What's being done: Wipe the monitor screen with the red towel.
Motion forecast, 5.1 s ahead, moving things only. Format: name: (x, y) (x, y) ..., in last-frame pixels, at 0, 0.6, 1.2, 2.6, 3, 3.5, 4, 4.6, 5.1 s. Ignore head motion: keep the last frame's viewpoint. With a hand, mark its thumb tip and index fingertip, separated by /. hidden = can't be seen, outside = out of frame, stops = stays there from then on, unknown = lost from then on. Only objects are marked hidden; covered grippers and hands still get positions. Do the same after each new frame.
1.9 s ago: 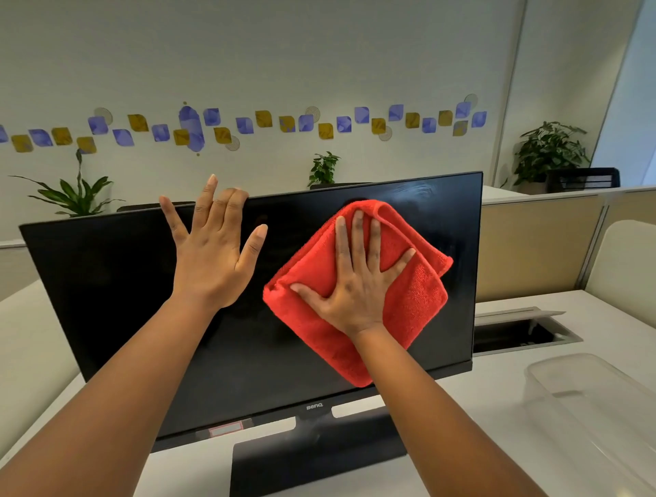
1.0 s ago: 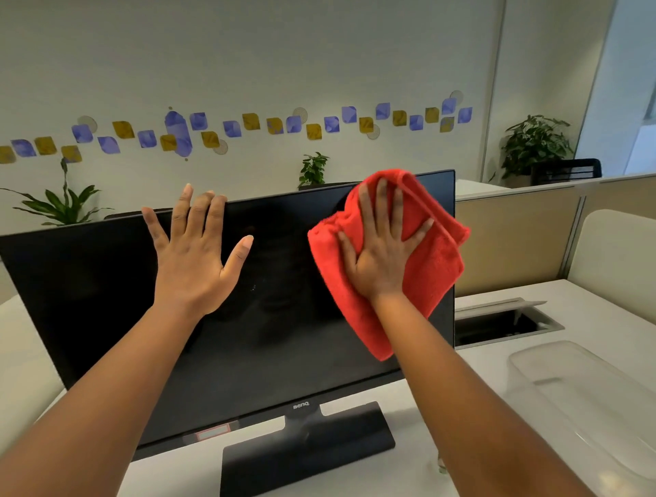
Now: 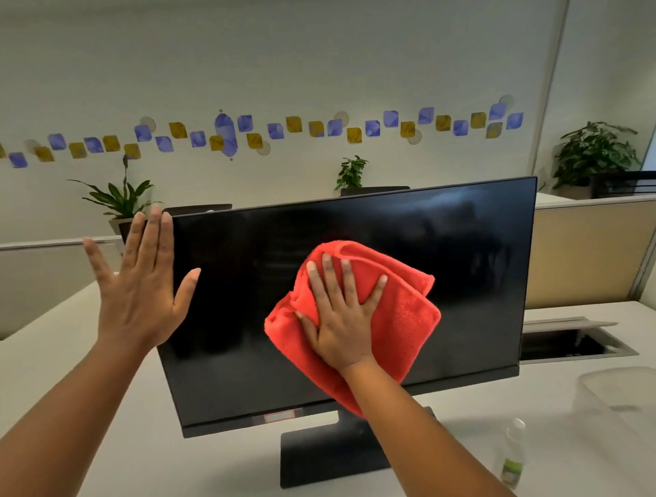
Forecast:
red towel: (354, 323) (327, 320) (293, 366) (253, 351) (251, 399) (320, 414) (376, 419) (330, 353) (469, 359)
left hand: (199, 264)/(164, 212) (198, 267)/(156, 216) (167, 311)/(133, 272) (144, 318)/(132, 276) (166, 318)/(136, 277) (176, 323)/(144, 278) (186, 299)/(149, 254) (262, 231)/(251, 193) (272, 233)/(255, 192)
right hand: (299, 308)/(313, 265) (270, 297)/(286, 254) (240, 357)/(238, 314) (199, 361)/(185, 320) (203, 425)/(183, 388) (282, 421)/(261, 393) (344, 411)/(320, 381) (288, 349)/(292, 303) (435, 317)/(468, 293)

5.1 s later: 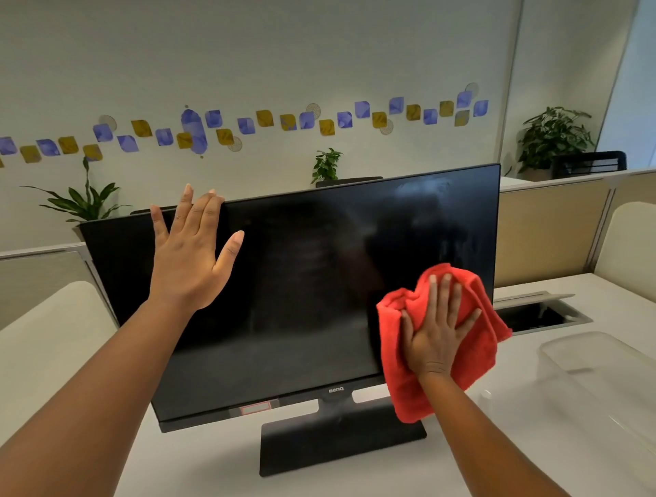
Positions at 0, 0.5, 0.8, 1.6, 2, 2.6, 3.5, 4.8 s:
red towel: (439, 338) (385, 279) (398, 335) (461, 273) (434, 338) (339, 378) (388, 360) (270, 365)
left hand: (238, 229)/(218, 189) (246, 230)/(216, 187) (247, 232)/(216, 187) (251, 238)/(217, 190) (250, 243)/(215, 189) (252, 242)/(215, 196) (251, 241)/(215, 193) (241, 241)/(213, 195)
right hand: (406, 301)/(436, 275) (338, 254)/(368, 215) (354, 317)/(364, 277) (435, 229)/(473, 208) (425, 291)/(459, 281) (308, 357)/(312, 317) (354, 315)/(382, 295) (225, 377)/(206, 344)

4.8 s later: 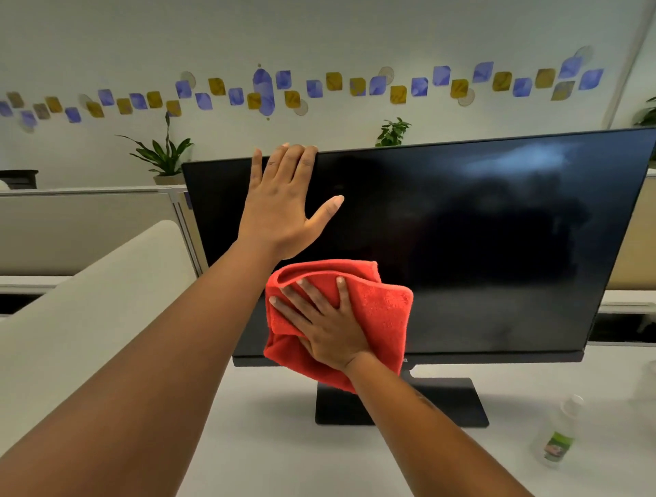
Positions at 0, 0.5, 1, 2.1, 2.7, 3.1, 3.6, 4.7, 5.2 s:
red towel: (338, 323) (368, 347) (399, 374) (409, 396) (494, 355) (522, 288) (540, 287) (529, 221) (485, 267)
left hand: (335, 192)/(310, 142) (335, 195)/(311, 141) (337, 196)/(310, 140) (339, 199)/(309, 144) (340, 199)/(310, 144) (343, 199)/(310, 144) stops

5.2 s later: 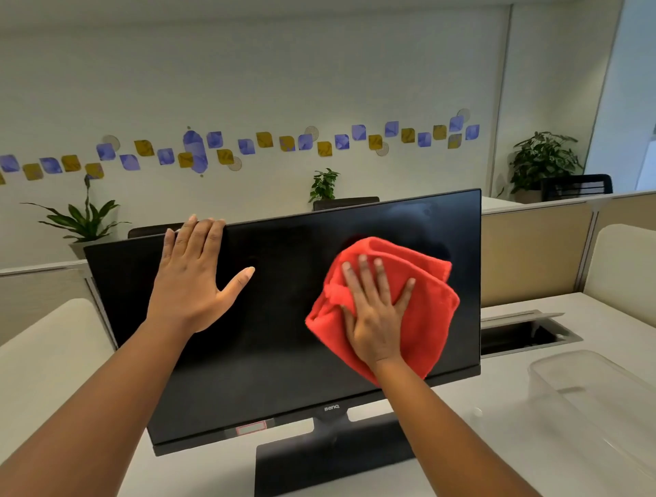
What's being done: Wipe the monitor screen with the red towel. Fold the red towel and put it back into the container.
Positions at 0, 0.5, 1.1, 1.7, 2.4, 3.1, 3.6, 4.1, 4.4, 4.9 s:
red towel: (384, 307) (358, 291) (347, 421) outside outside outside outside outside outside outside
left hand: (249, 264)/(219, 213) (248, 263)/(217, 215) (236, 271)/(207, 230) outside outside outside outside outside outside outside
right hand: (342, 296)/(352, 260) (315, 290)/(312, 256) (342, 343)/(330, 332) outside/(328, 482) outside outside outside outside outside outside

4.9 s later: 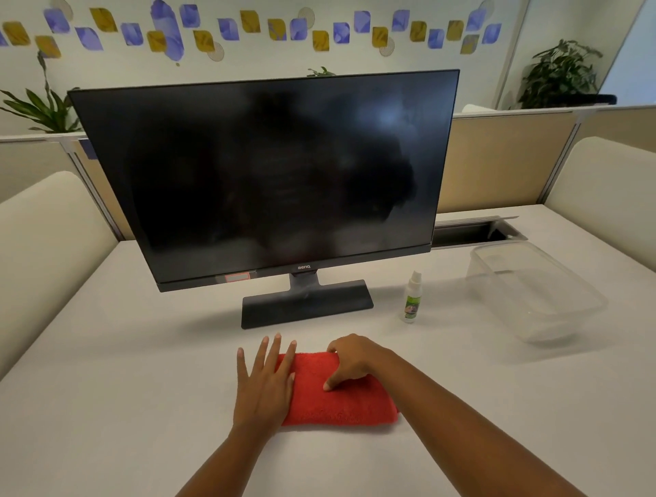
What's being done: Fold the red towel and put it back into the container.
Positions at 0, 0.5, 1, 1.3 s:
red towel: (333, 389) (363, 410) (380, 399) (480, 336)
left hand: (297, 362)/(288, 372) (314, 363)/(302, 341) (323, 363)/(307, 339) (397, 362)/(383, 329)
right hand: (321, 389)/(329, 359) (351, 405)/(369, 378) (374, 385)/(384, 366) (472, 318)/(479, 309)

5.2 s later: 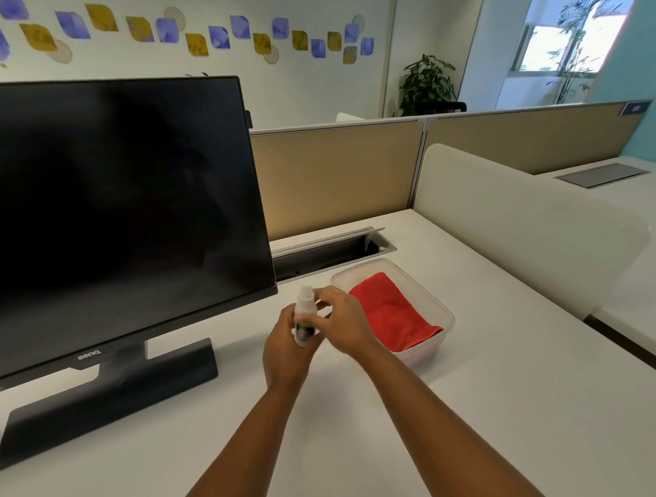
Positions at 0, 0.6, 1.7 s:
small white spray bottle with green label: (304, 316) (358, 270) (346, 283)
left hand: (324, 327)/(298, 304) (352, 317)/(338, 286) (349, 316)/(345, 286)
right hand: (299, 308)/(310, 287) (352, 267)/(362, 248) (343, 272)/(345, 259)

